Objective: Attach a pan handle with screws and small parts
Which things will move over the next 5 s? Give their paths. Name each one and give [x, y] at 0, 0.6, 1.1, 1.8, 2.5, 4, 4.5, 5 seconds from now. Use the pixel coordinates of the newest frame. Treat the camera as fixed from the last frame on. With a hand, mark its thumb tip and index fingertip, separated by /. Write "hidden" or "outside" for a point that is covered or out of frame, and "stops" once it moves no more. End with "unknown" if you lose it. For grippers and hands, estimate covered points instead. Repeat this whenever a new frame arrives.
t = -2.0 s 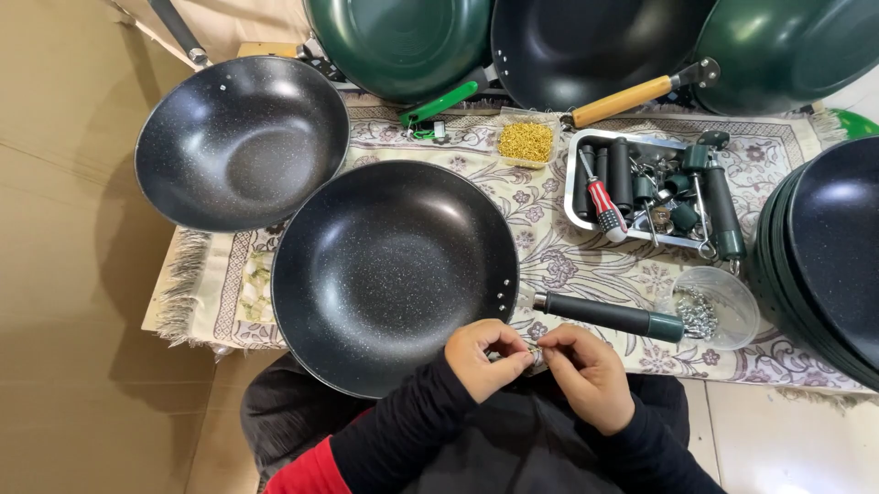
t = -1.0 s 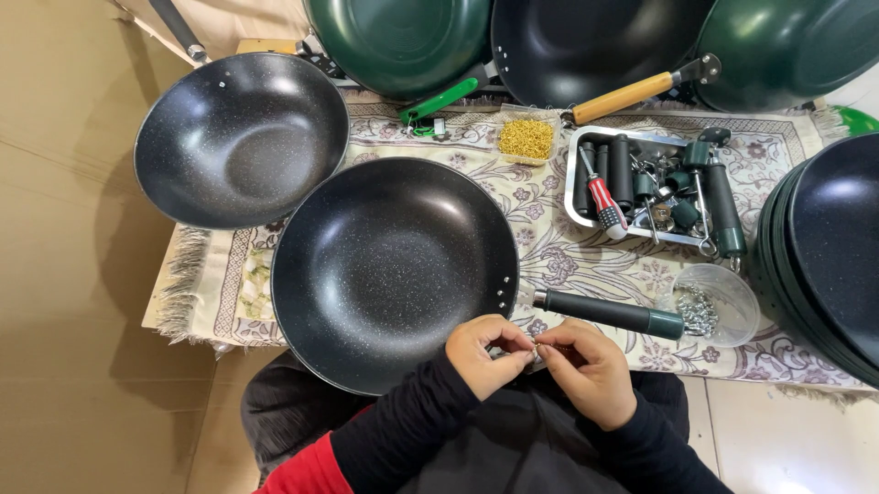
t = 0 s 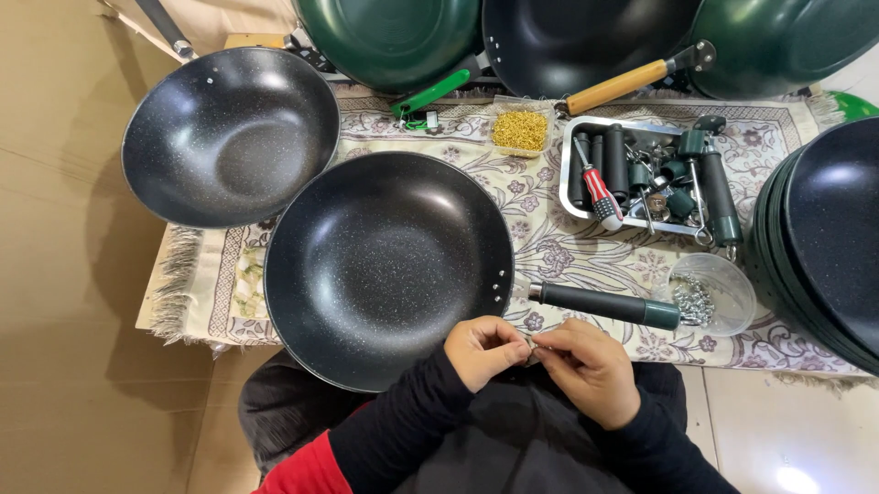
small metal fastener: [530, 344] [537, 348] [533, 361] [535, 362] [535, 359] stops
left hand: [529, 349]/[522, 351] [513, 344]/[512, 348] [534, 370]/[540, 355] [532, 370]/[528, 366] [521, 360]/[519, 362] [535, 362]/[535, 359] stops
right hand: [538, 347]/[535, 339] [557, 347]/[555, 344] [540, 363]/[537, 353] [545, 357]/[543, 353] [551, 359]/[547, 359] [546, 359]/[545, 351] stops

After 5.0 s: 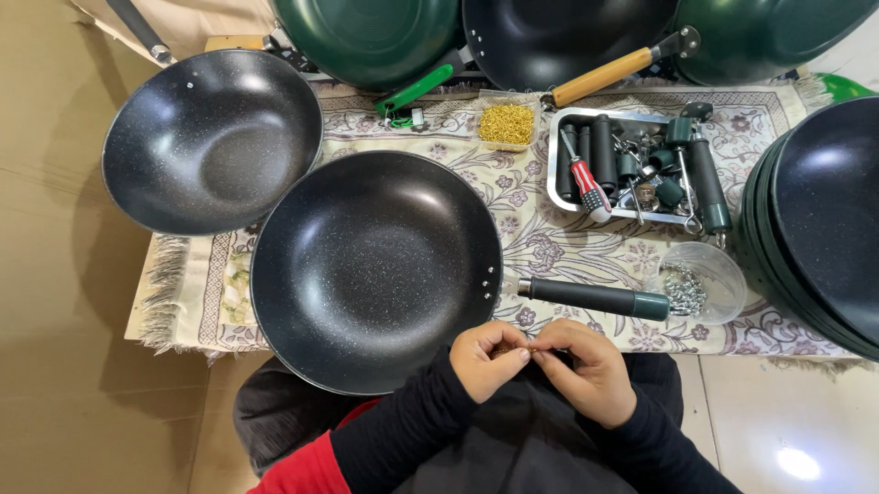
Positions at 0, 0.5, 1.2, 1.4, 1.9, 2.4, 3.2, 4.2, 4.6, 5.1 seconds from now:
small metal fastener: [530, 350] [540, 349] [579, 338] [593, 339] [586, 341] [578, 345] [559, 348] [718, 338] [700, 334] [631, 353]
left hand: [525, 353]/[525, 356] [537, 354]/[536, 358] [560, 360]/[565, 333] [569, 356]/[574, 343] [579, 348]/[589, 335] [573, 349]/[576, 345] [558, 349]/[553, 353] [623, 347]/[628, 335] [623, 374]/[632, 359] [616, 361]/[619, 362]
right hand: [538, 351]/[531, 347] [545, 348]/[545, 352] [591, 341]/[589, 342] [603, 340]/[604, 337] [596, 344]/[606, 338] [588, 347]/[597, 344] [567, 351]/[564, 345] [731, 336]/[726, 333] [707, 339]/[706, 337] [648, 353]/[648, 350]

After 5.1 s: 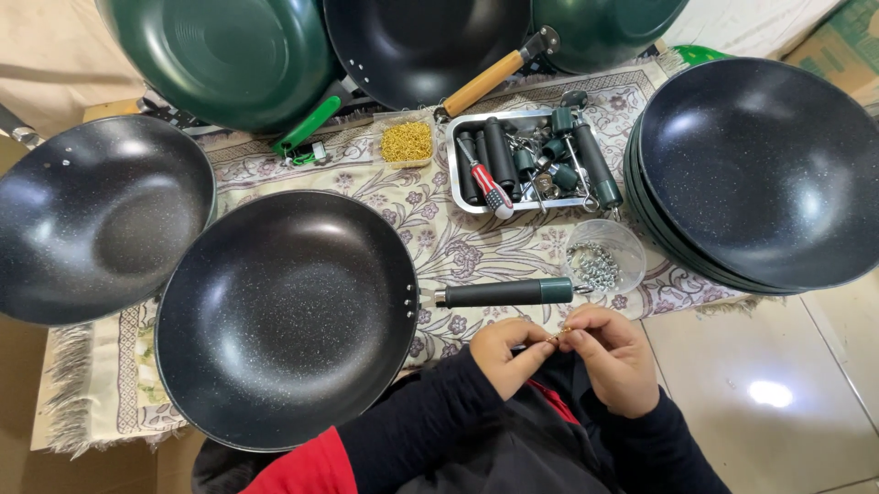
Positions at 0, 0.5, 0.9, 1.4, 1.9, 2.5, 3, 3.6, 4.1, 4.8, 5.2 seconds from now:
small metal fastener: [559, 335] [545, 344] [531, 338] [527, 345] [519, 344] [512, 346] [510, 350] [498, 349] [502, 348] stops
left hand: [549, 346]/[552, 346] [527, 360]/[532, 354] [523, 339]/[526, 327] [518, 349]/[525, 344] [514, 347]/[519, 347] [504, 347]/[507, 348] [495, 352]/[501, 352] [488, 347]/[493, 348] [494, 346]/[499, 344] stops
right hand: [572, 332]/[571, 330] [571, 335]/[564, 336] [536, 344]/[536, 342] [531, 343]/[531, 339] [525, 345]/[524, 343] [518, 346]/[517, 342] [517, 349]/[515, 344] [506, 352]/[506, 347] [513, 347]/[513, 350] stops

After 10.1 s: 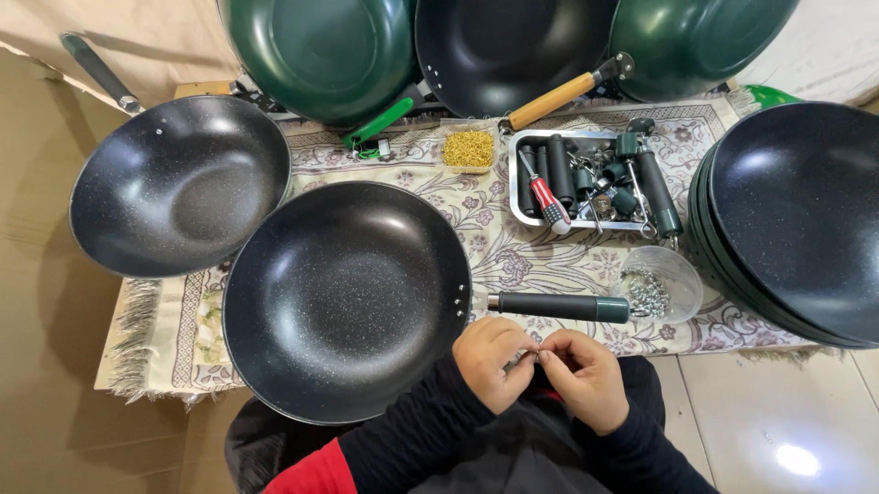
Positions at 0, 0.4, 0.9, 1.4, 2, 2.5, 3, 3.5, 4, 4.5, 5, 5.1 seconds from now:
small metal fastener: [533, 351] [533, 353] [534, 352] [531, 349] [542, 342] [533, 342] [528, 343] [536, 342] [561, 314] hidden hidden hidden
pink packet with white back: hidden hidden hidden hidden hidden hidden [552, 155] [552, 155] [552, 155] [552, 155] [548, 184] [548, 190]
left hand: [528, 350]/[533, 349] [527, 352]/[533, 350] [528, 351]/[533, 348] [528, 349]/[534, 346] [534, 342]/[542, 340] [527, 340]/[533, 339] [522, 342]/[526, 342] [525, 341]/[531, 342] [557, 320]/[559, 310] [539, 251]/[534, 225] [531, 246]/[525, 217] [532, 246]/[524, 218]
right hand: [543, 353]/[542, 355] [544, 353]/[543, 355] [543, 352]/[543, 356] [544, 350]/[543, 350] [552, 342]/[550, 344] [543, 342]/[541, 340] [538, 345]/[534, 346] [545, 343]/[539, 344] [568, 318]/[563, 314] [541, 238]/[545, 235] [527, 211]/[538, 212] [536, 206]/[541, 210]

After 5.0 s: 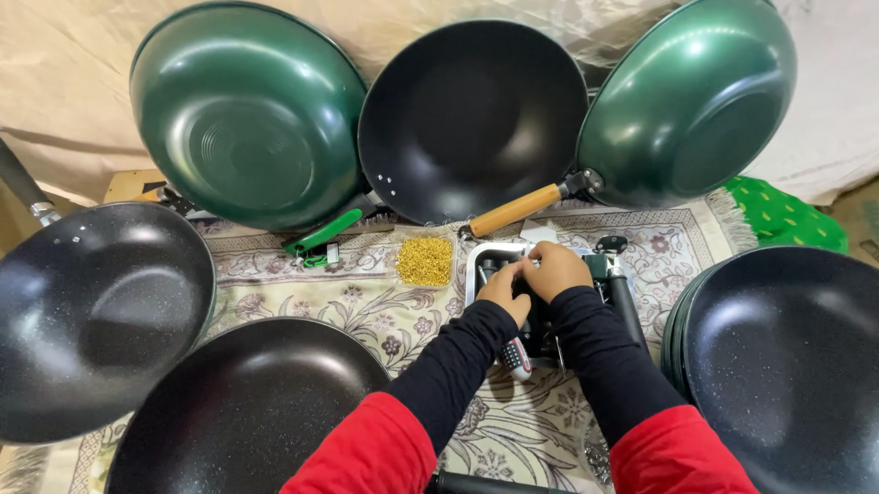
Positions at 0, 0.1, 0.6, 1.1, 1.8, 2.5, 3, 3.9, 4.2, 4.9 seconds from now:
pink packet with white back: [535, 304] [534, 309] [529, 336] outside outside outside outside outside outside outside
left hand: [524, 294]/[519, 263] [524, 294]/[518, 264] [533, 316]/[534, 299] [519, 390]/[522, 372] [502, 411]/[509, 406] [494, 408]/[489, 405] [495, 416]/[493, 408] [495, 429]/[492, 429] [481, 396]/[481, 387] [479, 414]/[479, 405]
right hand: [522, 260]/[532, 259] [530, 255]/[535, 258] [551, 294]/[547, 298] [552, 359]/[542, 377] [532, 415]/[532, 432] [523, 440]/[516, 431] [518, 440]/[516, 443] [527, 426]/[528, 428] [510, 454]/[512, 466] [513, 452]/[511, 441]

